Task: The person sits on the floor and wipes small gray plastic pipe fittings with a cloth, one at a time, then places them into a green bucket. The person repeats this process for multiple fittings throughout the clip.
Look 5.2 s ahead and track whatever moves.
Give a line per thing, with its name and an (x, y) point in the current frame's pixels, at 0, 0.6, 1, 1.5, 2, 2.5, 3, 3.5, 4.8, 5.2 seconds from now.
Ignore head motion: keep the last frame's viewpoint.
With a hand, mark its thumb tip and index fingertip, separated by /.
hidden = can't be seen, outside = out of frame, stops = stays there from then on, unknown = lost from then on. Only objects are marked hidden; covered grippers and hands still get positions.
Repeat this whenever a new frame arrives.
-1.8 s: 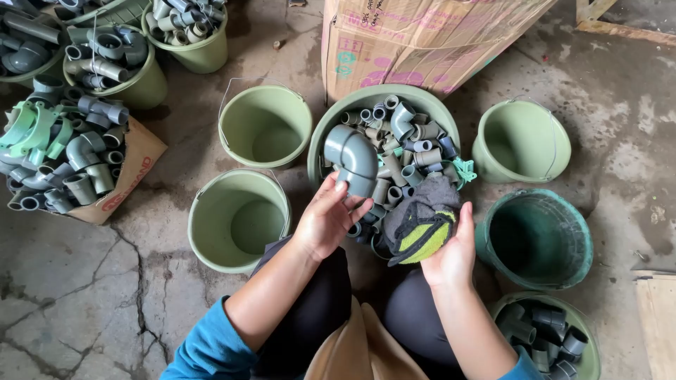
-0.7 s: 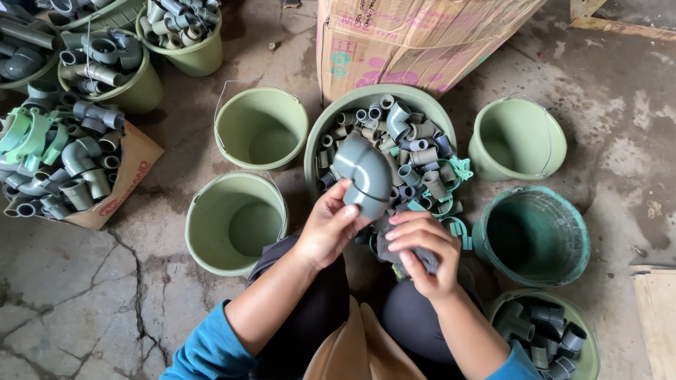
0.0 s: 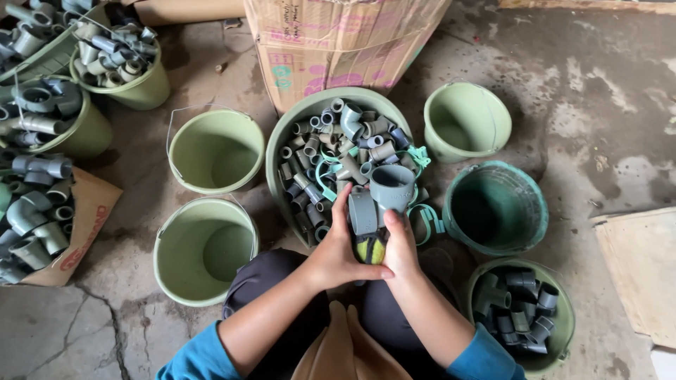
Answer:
gray and lime-green cloth: (369, 241) (434, 243) (519, 284) (521, 289) (500, 283) (451, 192) (333, 186) (376, 172) (393, 161) (383, 198)
large gray pipe elbow: (382, 197) (507, 236) (608, 322) (539, 295) (527, 290) stops
small green-gray pipe coupling: hidden hidden hidden hidden hidden hidden hidden hidden (327, 140) (360, 172)
left hand: (393, 283)/(350, 184) (438, 260)/(448, 214) (537, 301)/(523, 261) (538, 297)/(512, 273) (529, 290)/(495, 263) (467, 219)/(436, 174) (324, 185)/(317, 167) (321, 150)/(311, 150) (336, 148)/(326, 130) (365, 192)/(348, 166)
right hand: (380, 200)/(383, 186) (505, 245)/(508, 222) (606, 321)/(599, 322) (544, 296)/(550, 301) (538, 288)/(553, 288) (463, 203)/(451, 199) (371, 155)/(335, 150) (401, 145)/(356, 138) (413, 133)/(388, 134) (390, 161)/(376, 168)

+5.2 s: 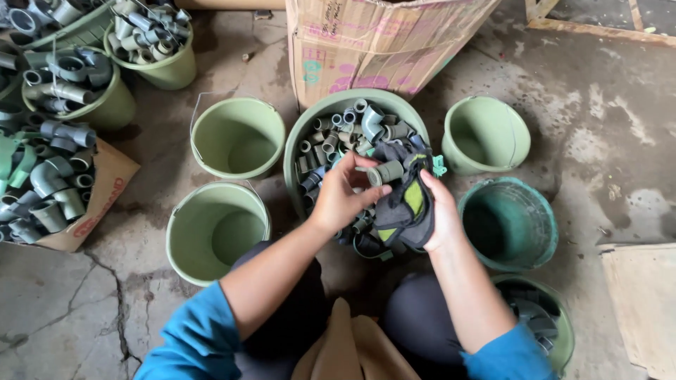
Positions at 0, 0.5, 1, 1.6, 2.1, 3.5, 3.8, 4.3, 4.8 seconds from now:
gray and lime-green cloth: (405, 201) (427, 139) (427, 146) (441, 168) (425, 181) (400, 184) (424, 173) (395, 198) (410, 145)
small green-gray pipe coupling: (384, 173) (399, 121) (400, 128) (397, 143) (396, 154) (393, 164) (393, 156) (381, 175) (386, 197)
left hand: (387, 193)/(372, 166) (407, 109)/(391, 115) (414, 145)/(400, 126) (418, 152)/(414, 151) (398, 175)/(400, 141) (387, 150)/(381, 174) (397, 171)/(376, 151) (394, 184)/(378, 165) (391, 147)/(389, 182)
right hand: (416, 166)/(401, 170) (444, 128)/(422, 116) (403, 179)/(411, 93) (428, 118)/(418, 119) (392, 142)/(392, 148) (391, 169)/(396, 145) (449, 139)/(417, 111) (390, 215)/(390, 147) (398, 149)/(393, 143)

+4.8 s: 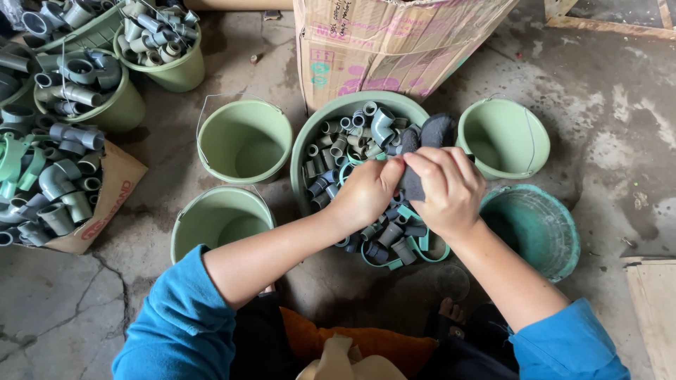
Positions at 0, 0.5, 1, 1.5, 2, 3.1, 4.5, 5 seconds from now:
gray and lime-green cloth: (425, 156) (441, 274) (416, 225) (422, 207) (416, 212) (414, 221) (418, 213) (427, 222)
small green-gray pipe coupling: (397, 213) (402, 237) (415, 192) (386, 165) (383, 178) (379, 186) (374, 175) (385, 195)
left hand: (404, 157)/(400, 194) (402, 256)/(410, 221) (404, 210)/(400, 184) (400, 183)/(406, 165) (395, 186)/(395, 172) (395, 198)/(395, 175) (387, 181)/(378, 158) (398, 217)/(386, 180)
right hand: (411, 160)/(406, 154) (410, 273)/(408, 247) (419, 233)/(391, 163) (426, 173)/(422, 156) (406, 208)/(414, 173) (412, 218)/(397, 178) (409, 198)/(406, 175) (411, 222)/(400, 193)

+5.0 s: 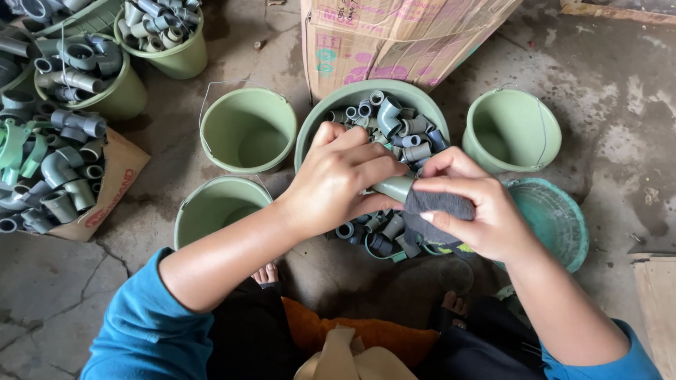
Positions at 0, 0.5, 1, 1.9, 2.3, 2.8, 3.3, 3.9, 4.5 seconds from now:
gray and lime-green cloth: (438, 216) (441, 178) (453, 189) (413, 237) (435, 214) (456, 188) (430, 226) (459, 204) (431, 217)
small green-gray pipe coupling: (395, 188) (387, 189) (408, 166) (419, 204) (414, 199) (406, 166) (420, 204) (399, 170) (410, 171)
left hand: (410, 212)/(397, 173) (402, 155)/(407, 205) (406, 182)/(410, 138) (408, 218)/(435, 187) (406, 217)/(409, 199) (405, 179)/(387, 159) (422, 222)/(418, 191) (402, 189)/(389, 160) (408, 191)/(386, 165)
right hand: (421, 217)/(411, 186) (430, 187)/(413, 185) (495, 158)/(460, 128) (446, 174)/(417, 172) (410, 196)/(426, 175) (454, 165)/(468, 153) (441, 168)/(436, 177) (469, 184)/(469, 148) (411, 199)/(420, 190)

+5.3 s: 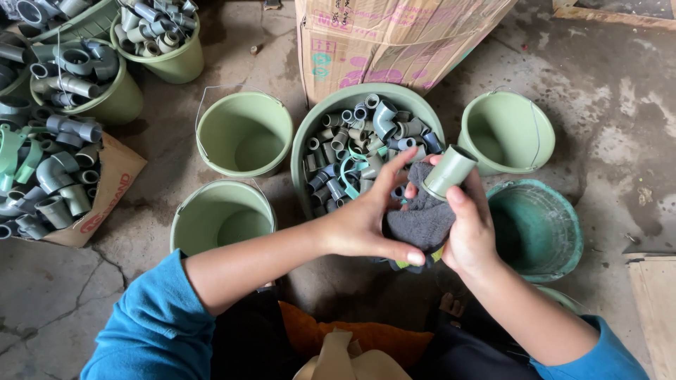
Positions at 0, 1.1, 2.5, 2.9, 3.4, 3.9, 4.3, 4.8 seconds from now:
gray and lime-green cloth: (420, 220) (532, 305) (532, 326) (515, 301) (433, 219) (403, 175) (396, 179) (395, 186)
small green-gray pipe coupling: (449, 172) (625, 319) (542, 332) hidden hidden hidden hidden hidden
small blue-gray pipe coupling: hidden (334, 188) (334, 188) (334, 188) (334, 188) (334, 188) (330, 180) (325, 171)
left hand: (431, 266)/(425, 145) (548, 311)/(559, 273) (554, 330)/(533, 289) (541, 303)/(520, 259) (443, 210)/(430, 175) (321, 202)/(321, 192) (338, 184)/(336, 176) (333, 184)/(333, 185)
right hand: (451, 193)/(435, 163) (609, 333)/(625, 314) (560, 356)/(578, 348) (557, 307)/(563, 297) (427, 188)/(430, 178) (415, 178)/(419, 155) (407, 179)/(409, 170) (409, 187)/(411, 166)

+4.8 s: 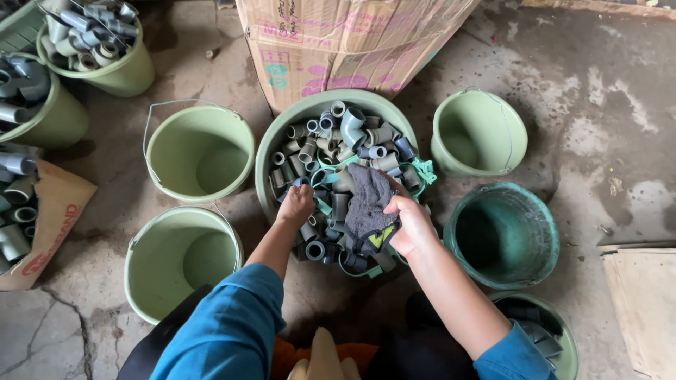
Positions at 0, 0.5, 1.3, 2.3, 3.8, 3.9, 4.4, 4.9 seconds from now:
gray and lime-green cloth: (370, 209) (366, 214) (350, 268) (346, 282) (337, 259) (341, 251) (364, 332) (350, 268)
small blue-gray pipe coupling: (300, 185) (307, 170) (333, 244) hidden (312, 257) (321, 250) (331, 279) (327, 248)
left hand: (309, 198)/(309, 199) (320, 186)/(306, 154) (334, 265)/(332, 228) (350, 283)/(350, 275) (324, 222)/(304, 281) (319, 225)/(315, 269) (327, 316)/(328, 263) (341, 273)/(314, 253)
right hand: (385, 211)/(386, 185) (381, 213)/(383, 187) (388, 253)/(370, 239) (361, 241)/(355, 241) (320, 262)/(326, 240) (328, 252)/(340, 230) (346, 303)/(336, 292) (335, 256)/(337, 243)

